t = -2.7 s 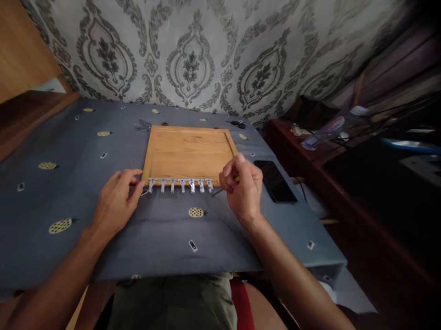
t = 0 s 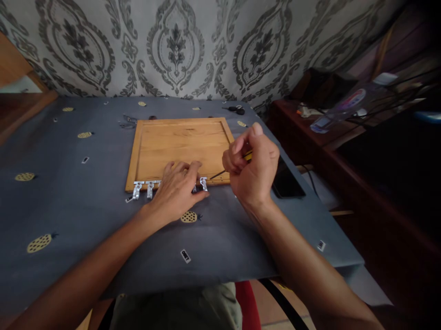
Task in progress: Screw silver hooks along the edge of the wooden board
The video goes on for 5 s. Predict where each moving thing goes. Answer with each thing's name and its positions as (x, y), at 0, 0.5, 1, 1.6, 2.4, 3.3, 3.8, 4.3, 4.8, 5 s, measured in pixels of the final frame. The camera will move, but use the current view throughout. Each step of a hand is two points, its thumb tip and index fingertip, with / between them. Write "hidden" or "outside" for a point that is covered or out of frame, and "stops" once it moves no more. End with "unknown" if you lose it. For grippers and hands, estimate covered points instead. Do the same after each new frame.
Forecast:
yellow-handled screwdriver: (234, 165) (221, 163) (217, 163) (207, 159) (209, 161) (214, 162) (232, 161) (239, 158) (231, 153) (220, 153)
left hand: (205, 191)/(202, 169) (205, 191)/(202, 171) (205, 191)/(201, 172) (205, 191)/(201, 171) (205, 190)/(200, 177) (205, 191)/(200, 176) (204, 191)/(200, 173) (204, 188)/(200, 170) (124, 162)/(125, 157) (112, 167)/(113, 164)
right hand: (258, 115)/(238, 152) (240, 112)/(223, 152) (229, 112)/(217, 151) (197, 119)/(201, 162) (209, 107)/(215, 156) (216, 107)/(224, 153) (250, 106)/(245, 159) (277, 97)/(255, 156) (248, 116)/(245, 133) (239, 120)/(237, 130)

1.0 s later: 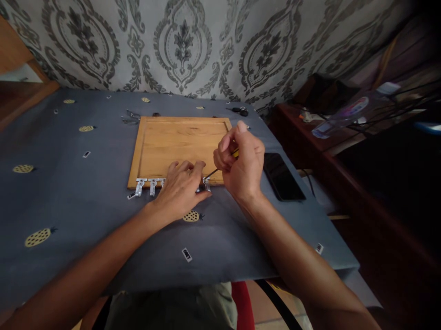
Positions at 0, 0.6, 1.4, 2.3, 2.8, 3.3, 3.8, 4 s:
yellow-handled screwdriver: (223, 163) (213, 159) (215, 160) (220, 162) (239, 162) (246, 159) (236, 154) (225, 153)
left hand: (208, 191)/(205, 172) (208, 191)/(205, 171) (207, 190)/(203, 176) (207, 191)/(203, 175) (206, 191)/(204, 172) (207, 187)/(204, 169) (128, 159)/(130, 153) (115, 163)/(115, 160)
right hand: (243, 112)/(226, 151) (210, 118)/(209, 161) (223, 106)/(223, 156) (229, 106)/(233, 154) (267, 106)/(255, 161) (296, 99)/(265, 158) (257, 117)/(254, 134) (247, 120)/(245, 130)

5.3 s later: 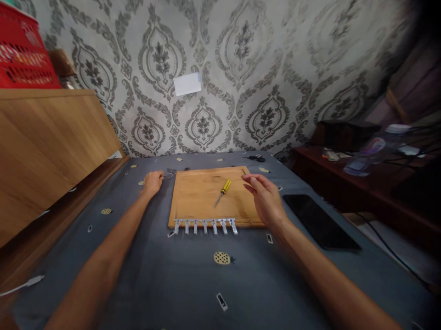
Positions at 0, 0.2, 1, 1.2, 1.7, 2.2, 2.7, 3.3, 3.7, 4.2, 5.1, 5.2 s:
silver hook: (167, 175) (166, 179) (198, 187) (233, 225) (254, 241) (251, 221) (247, 222) (246, 223) (246, 223) (244, 222) stops
left hand: (166, 180)/(163, 175) (164, 186)/(162, 180) (190, 186)/(187, 186) (225, 223)/(223, 225) (245, 231)/(248, 234) (237, 210)/(242, 205) (238, 233)/(244, 212) (240, 240)/(246, 215) (242, 237)/(244, 216) stops
right hand: (249, 175)/(245, 179) (246, 177)/(242, 181) (227, 203)/(222, 192) (237, 251)/(232, 246) (255, 254)/(256, 260) (252, 224)/(254, 233) (244, 226)/(248, 238) (243, 228)/(247, 239) (245, 226)/(248, 240) (246, 227)/(245, 239) (249, 230)/(243, 240) (250, 230)/(242, 238)

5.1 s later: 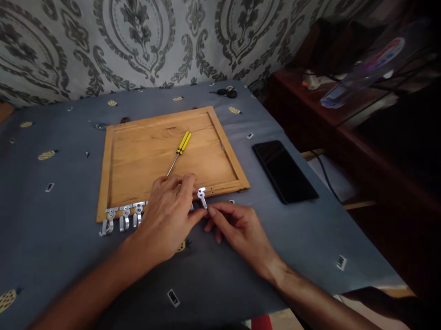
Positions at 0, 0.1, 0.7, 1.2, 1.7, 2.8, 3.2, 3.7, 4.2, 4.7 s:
left hand: (199, 207)/(199, 189) (199, 207)/(199, 188) (202, 205)/(198, 187) (202, 205)/(197, 190) (202, 205)/(197, 188) (142, 175)/(146, 165) (70, 158)/(78, 153) (85, 154)/(87, 155) unknown
right hand: (206, 207)/(199, 217) (207, 208)/(198, 215) (213, 205)/(209, 186) (211, 205)/(204, 189) (211, 206)/(204, 189) (210, 204)/(206, 188) (209, 204)/(205, 190) (210, 205)/(203, 192) stops

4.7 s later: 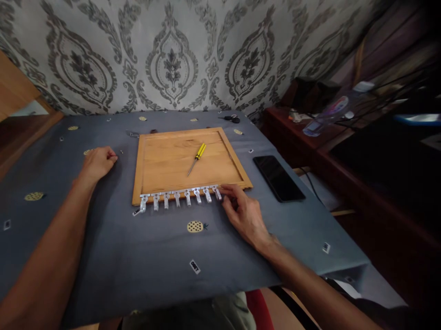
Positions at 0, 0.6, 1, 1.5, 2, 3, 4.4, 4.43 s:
small screw: (117, 158) (126, 153) (193, 167) (217, 177) (216, 182) (216, 184) stops
left hand: (114, 157)/(115, 158) (124, 151)/(127, 151) (190, 166)/(194, 166) (216, 177)/(217, 178) (215, 180)/(216, 179) (214, 185)/(214, 185) stops

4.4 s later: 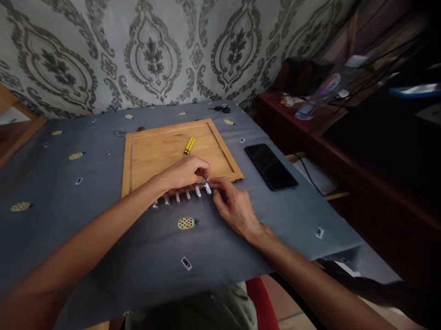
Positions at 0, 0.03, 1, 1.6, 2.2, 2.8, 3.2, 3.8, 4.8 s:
yellow-handled screwdriver: (186, 151) (186, 151) (186, 151) (186, 151) (186, 151) (207, 135) (225, 153) (219, 156) (212, 161)
left hand: (204, 182)/(204, 182) (204, 182)/(204, 182) (209, 195)/(202, 184) stops
right hand: (215, 191)/(206, 182) (215, 191)/(206, 182) (216, 191)/(206, 184) (215, 191)/(207, 184) (203, 146)/(203, 150) (208, 117)/(208, 122) (239, 128)/(238, 125) (228, 136)/(227, 131) (215, 143)/(223, 139)

